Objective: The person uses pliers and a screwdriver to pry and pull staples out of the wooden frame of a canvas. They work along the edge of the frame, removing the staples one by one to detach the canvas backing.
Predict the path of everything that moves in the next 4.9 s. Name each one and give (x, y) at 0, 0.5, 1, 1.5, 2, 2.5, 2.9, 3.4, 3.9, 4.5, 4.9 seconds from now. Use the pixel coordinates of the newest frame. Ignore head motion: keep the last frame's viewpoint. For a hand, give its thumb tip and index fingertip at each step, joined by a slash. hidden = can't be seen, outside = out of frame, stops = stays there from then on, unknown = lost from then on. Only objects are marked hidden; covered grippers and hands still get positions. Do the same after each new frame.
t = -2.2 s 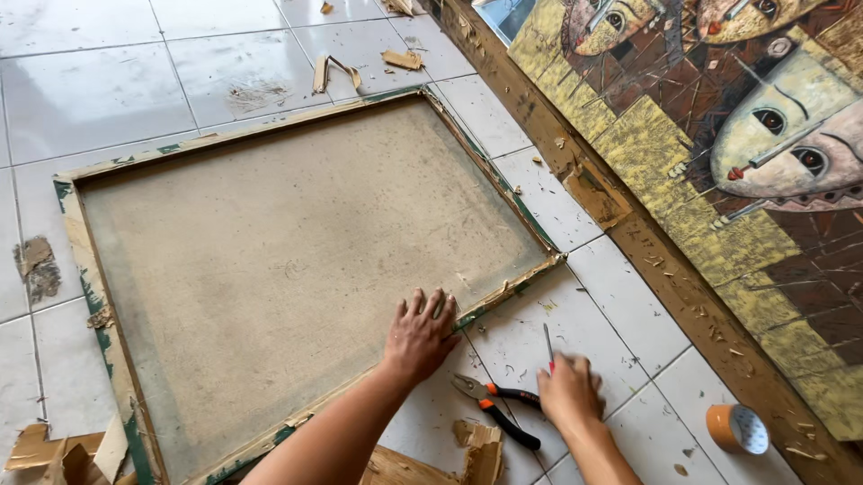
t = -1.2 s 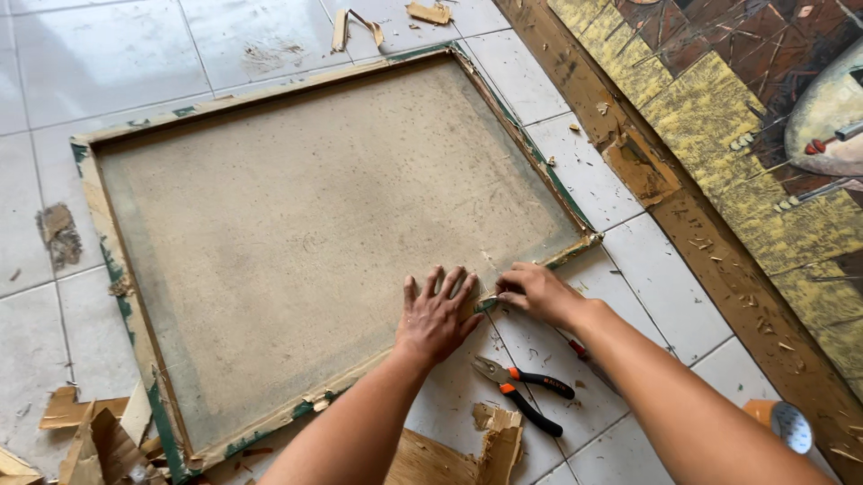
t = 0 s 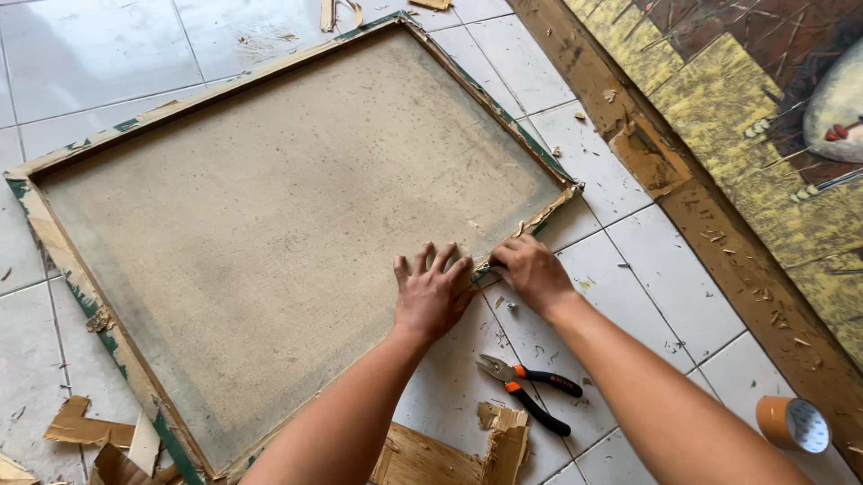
wood-framed canvas with green edges: (290, 236) (294, 234) (322, 220) (314, 237) (312, 239) (318, 226) (327, 214) (326, 214) (321, 210) (320, 214) (308, 214)
pliers with black and orange handles: (523, 383) (523, 383) (523, 383) (523, 383) (523, 383) (523, 383) (516, 380) (461, 343) (415, 335) (415, 339) (407, 364)
left hand: (471, 293)/(468, 262) (451, 311)/(448, 287) (329, 429)/(334, 365) (321, 417)/(304, 394) (324, 419)/(306, 399) (348, 402)/(333, 382) (397, 383)/(381, 358) (376, 378)/(364, 366) (342, 379)/(339, 359) stops
right hand: (496, 270)/(492, 260) (496, 290)/(496, 273) (404, 358)/(401, 341) (326, 403)/(329, 396) (326, 420)/(330, 400) (348, 386)/(353, 376) (515, 410)/(545, 391) (458, 363)/(481, 356) (422, 338)/(436, 333) (417, 353)/(435, 339) (404, 371)/(421, 387)

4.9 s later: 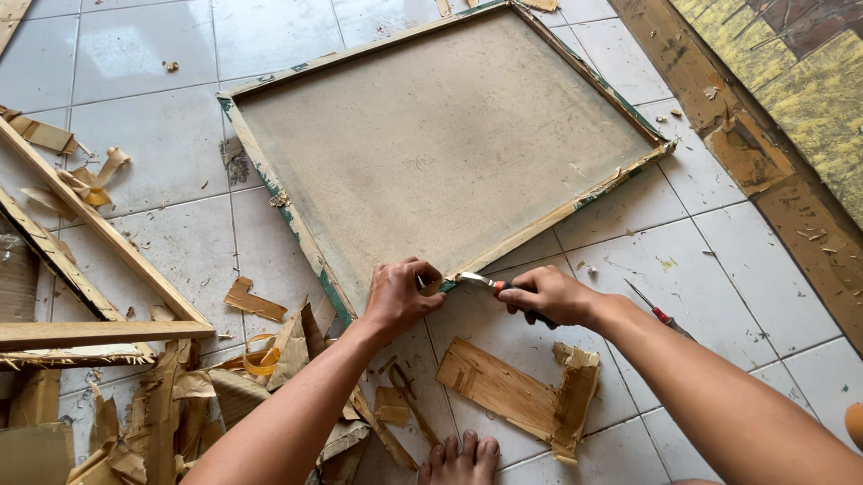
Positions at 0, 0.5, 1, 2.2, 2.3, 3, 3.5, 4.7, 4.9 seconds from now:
wood-framed canvas with green edges: (440, 155) (443, 154) (449, 155) (446, 156) (450, 155) (442, 161) (441, 165) (411, 184) (418, 178)
pliers with black and orange handles: (503, 290) (500, 287) (503, 275) (501, 299) (499, 308) (559, 293) (553, 295) (565, 306) (565, 306)
screwdriver with gray and red handle: (666, 321) (666, 321) (666, 321) (666, 321) (666, 321) (666, 321) (666, 321) (625, 251) (608, 255)
left hand: (444, 295)/(438, 281) (440, 297)/(434, 282) (441, 296)/(437, 280) (441, 296)/(438, 283) (443, 298)/(438, 283) (466, 288)/(465, 288) (466, 240)/(470, 251) (565, 253)/(552, 241) (562, 252)/(549, 239)
right hand: (499, 295)/(512, 313) (500, 303)/(512, 299) (508, 281)/(520, 278) (486, 302)/(500, 323) (484, 292)/(502, 320) (559, 303)/(565, 311) (558, 283)/(562, 284) (626, 259)/(626, 243) (613, 261)/(606, 246)

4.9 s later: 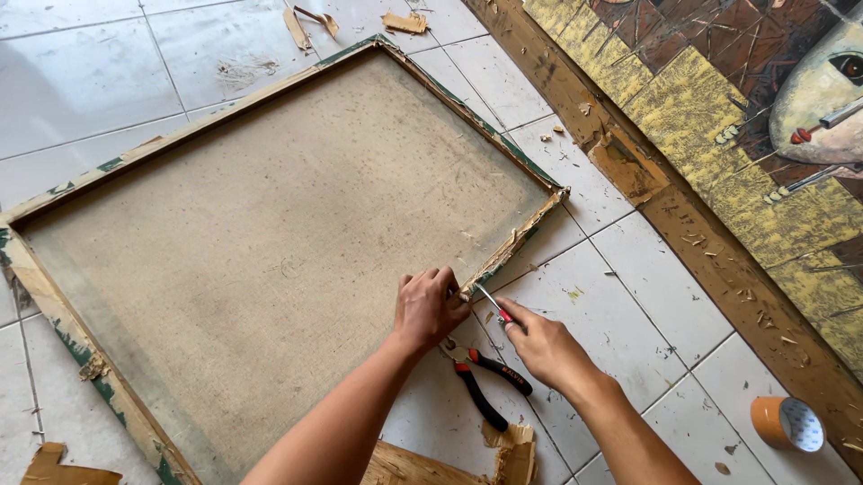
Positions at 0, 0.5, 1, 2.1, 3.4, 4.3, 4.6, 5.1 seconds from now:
wood-framed canvas with green edges: (283, 253) (282, 253) (284, 251) (283, 253) (281, 254) (273, 272) (271, 272) (270, 266)
pliers with black and orange handles: (477, 372) (477, 372) (477, 372) (477, 372) (477, 372) (481, 364) (516, 313) (520, 288)
screwdriver with gray and red handle: (507, 317) (513, 299) (516, 303) (508, 285) (499, 291) (553, 343) stops
left hand: (465, 307)/(449, 294) (465, 309)/(452, 294) (468, 309)/(453, 293) (472, 293)/(459, 287) (474, 294)/(458, 285) (458, 301)/(450, 271) (460, 304)/(456, 290) (465, 307)/(459, 294)
right hand: (512, 326)/(505, 302) (524, 322)/(514, 294) (520, 318)/(514, 292) (520, 308)/(504, 286) (497, 314)/(495, 283) (489, 399)/(498, 395) (525, 315)/(532, 330) (541, 302)/(547, 301)

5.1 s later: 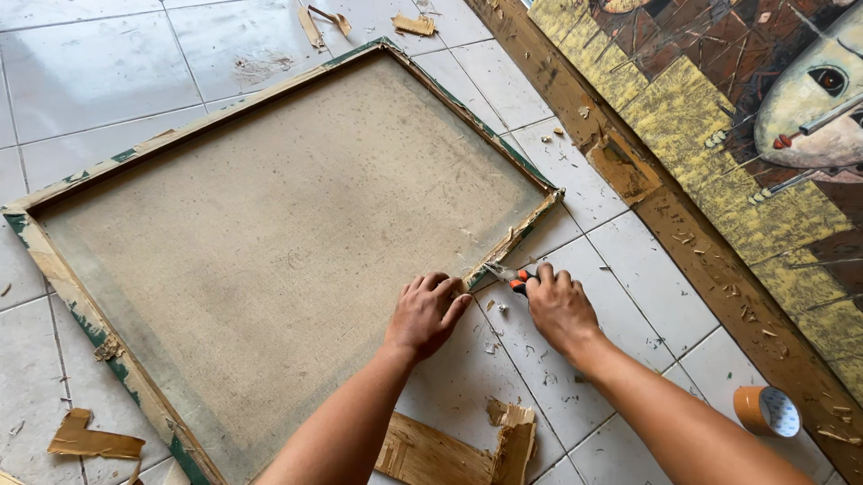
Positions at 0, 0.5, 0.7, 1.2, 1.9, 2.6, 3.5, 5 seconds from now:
pliers with black and orange handles: (519, 280) (507, 301) (507, 312) (524, 348) (552, 371) stops
screwdriver with gray and red handle: (552, 313) (552, 313) (552, 313) (552, 313) (587, 327) (493, 330) (490, 325) (484, 328)
left hand: (468, 298)/(462, 286) (466, 297)/(460, 286) (464, 298)/(461, 285) (454, 349)/(456, 297) (461, 350)/(457, 298) (451, 319)/(450, 294) (450, 323)/(450, 292) (449, 320)/(437, 308)
right hand: (538, 297)/(543, 296) (505, 292)/(505, 311) (499, 305)/(498, 322) (489, 363)/(519, 313) (556, 338)/(584, 308) (500, 344)/(494, 316) (501, 324)/(493, 310) (483, 318)/(483, 305)

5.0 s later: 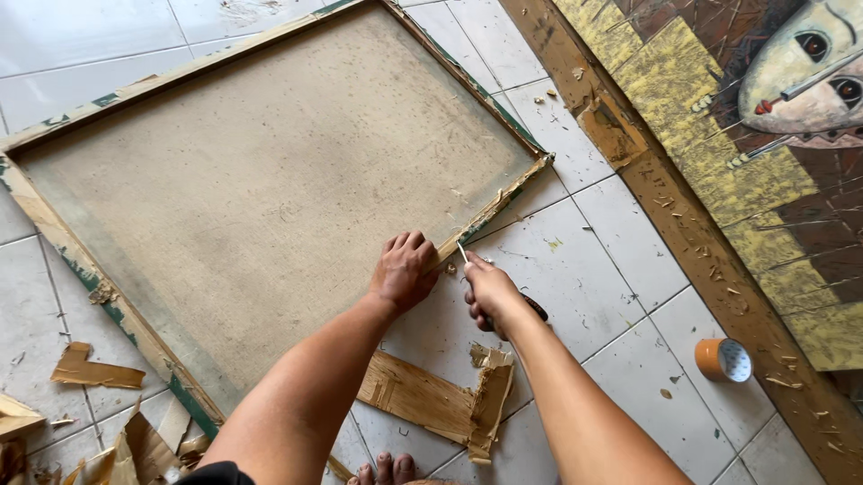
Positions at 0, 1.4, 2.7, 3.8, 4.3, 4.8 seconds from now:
wood-framed canvas with green edges: (270, 199) (277, 203) (280, 199) (288, 197) stops
pliers with black and orange handles: (531, 307) (490, 250) (490, 300) stops
screwdriver with gray and red handle: (471, 268) (554, 268) stops
right hand: (469, 266)/(470, 256) (490, 271)/(500, 273) (484, 229)/(467, 219) (461, 245)/(456, 236) stops

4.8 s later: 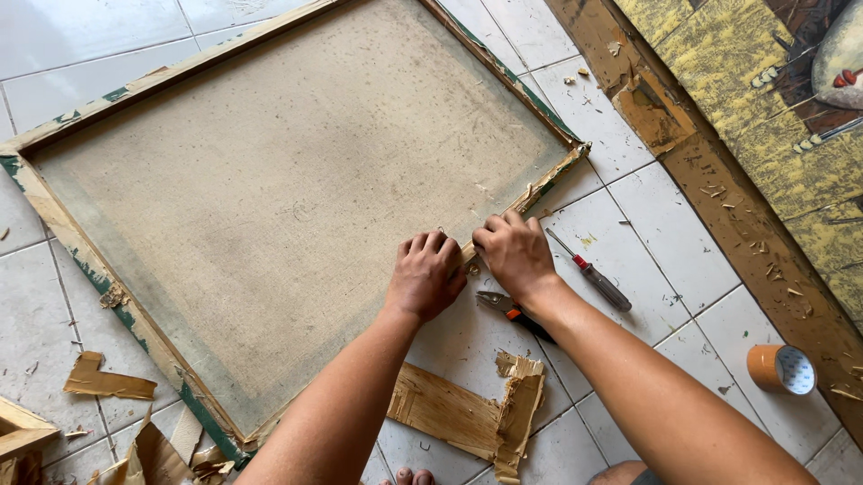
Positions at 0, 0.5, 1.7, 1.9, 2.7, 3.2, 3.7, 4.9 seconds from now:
small strip of brown tape: (471, 251) (470, 250) (471, 251) (471, 253) (463, 257) (452, 249) (444, 186) hidden
left hand: (462, 271)/(450, 258) (463, 271)/(450, 257) (462, 271)/(449, 258) (462, 272)/(448, 257) (466, 278)/(449, 256) (470, 275)/(446, 234) (421, 325)/(409, 285) (431, 294)/(418, 295)
right hand: (477, 248)/(478, 242) (482, 248)/(482, 242) (476, 245)/(494, 245) (480, 248)/(496, 246) (467, 244)/(487, 234) (451, 240)/(475, 226) (476, 187)/(491, 185) (479, 304)/(475, 288)

